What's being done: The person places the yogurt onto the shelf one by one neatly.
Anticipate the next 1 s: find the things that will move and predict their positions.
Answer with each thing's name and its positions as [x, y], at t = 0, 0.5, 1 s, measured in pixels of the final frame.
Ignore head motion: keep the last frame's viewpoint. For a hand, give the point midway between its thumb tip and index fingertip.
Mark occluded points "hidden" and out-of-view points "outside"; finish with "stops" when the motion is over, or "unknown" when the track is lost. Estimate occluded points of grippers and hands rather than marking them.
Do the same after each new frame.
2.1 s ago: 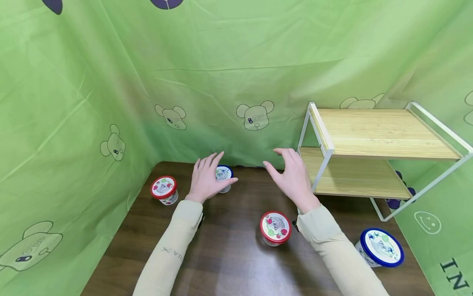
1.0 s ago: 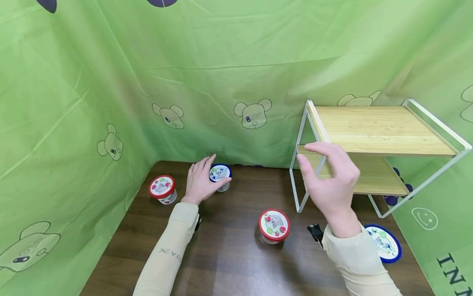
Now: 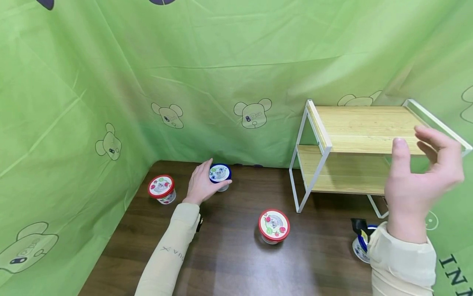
right hand: [418, 132] [437, 132] [453, 134]

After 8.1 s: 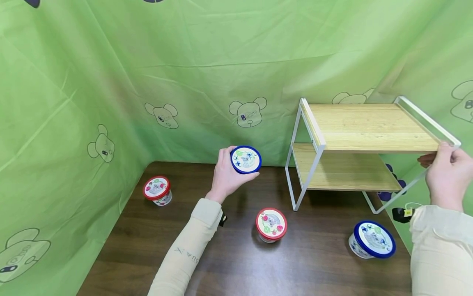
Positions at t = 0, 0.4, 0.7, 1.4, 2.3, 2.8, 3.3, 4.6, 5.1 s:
blue-lidded yogurt cup: [245, 163] [246, 163] [249, 164] [253, 166] [262, 167] [268, 169] [274, 170] [301, 183] [307, 187]
left hand: [251, 160] [252, 160] [255, 160] [259, 161] [269, 164] [275, 167] [282, 168] [309, 183] [315, 188]

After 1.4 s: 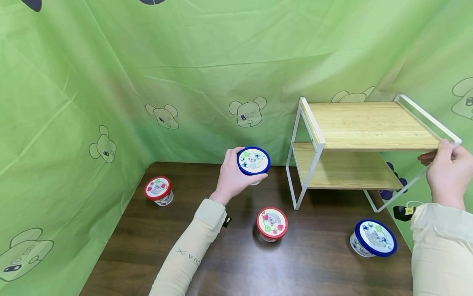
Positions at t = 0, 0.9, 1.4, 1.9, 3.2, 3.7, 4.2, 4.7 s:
blue-lidded yogurt cup: [253, 165] [262, 166] [268, 168] [274, 169] [300, 182] [307, 186] [312, 187] [316, 188]
left hand: [259, 161] [269, 164] [275, 166] [282, 167] [308, 182] [315, 187] [321, 188] [325, 189]

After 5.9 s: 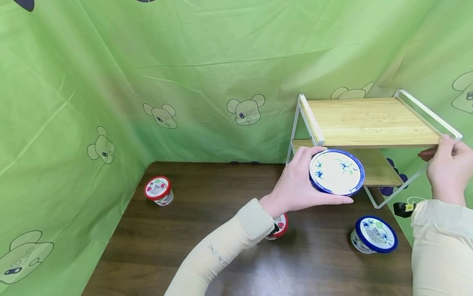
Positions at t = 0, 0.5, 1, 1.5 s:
blue-lidded yogurt cup: [336, 175] [344, 163] [356, 155] [365, 147]
left hand: [343, 175] [352, 161] [363, 155] [373, 145]

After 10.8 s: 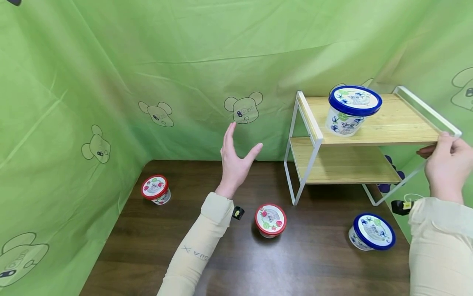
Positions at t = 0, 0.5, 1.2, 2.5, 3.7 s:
left hand: [252, 132] [233, 132] [204, 137] [152, 154] [144, 172]

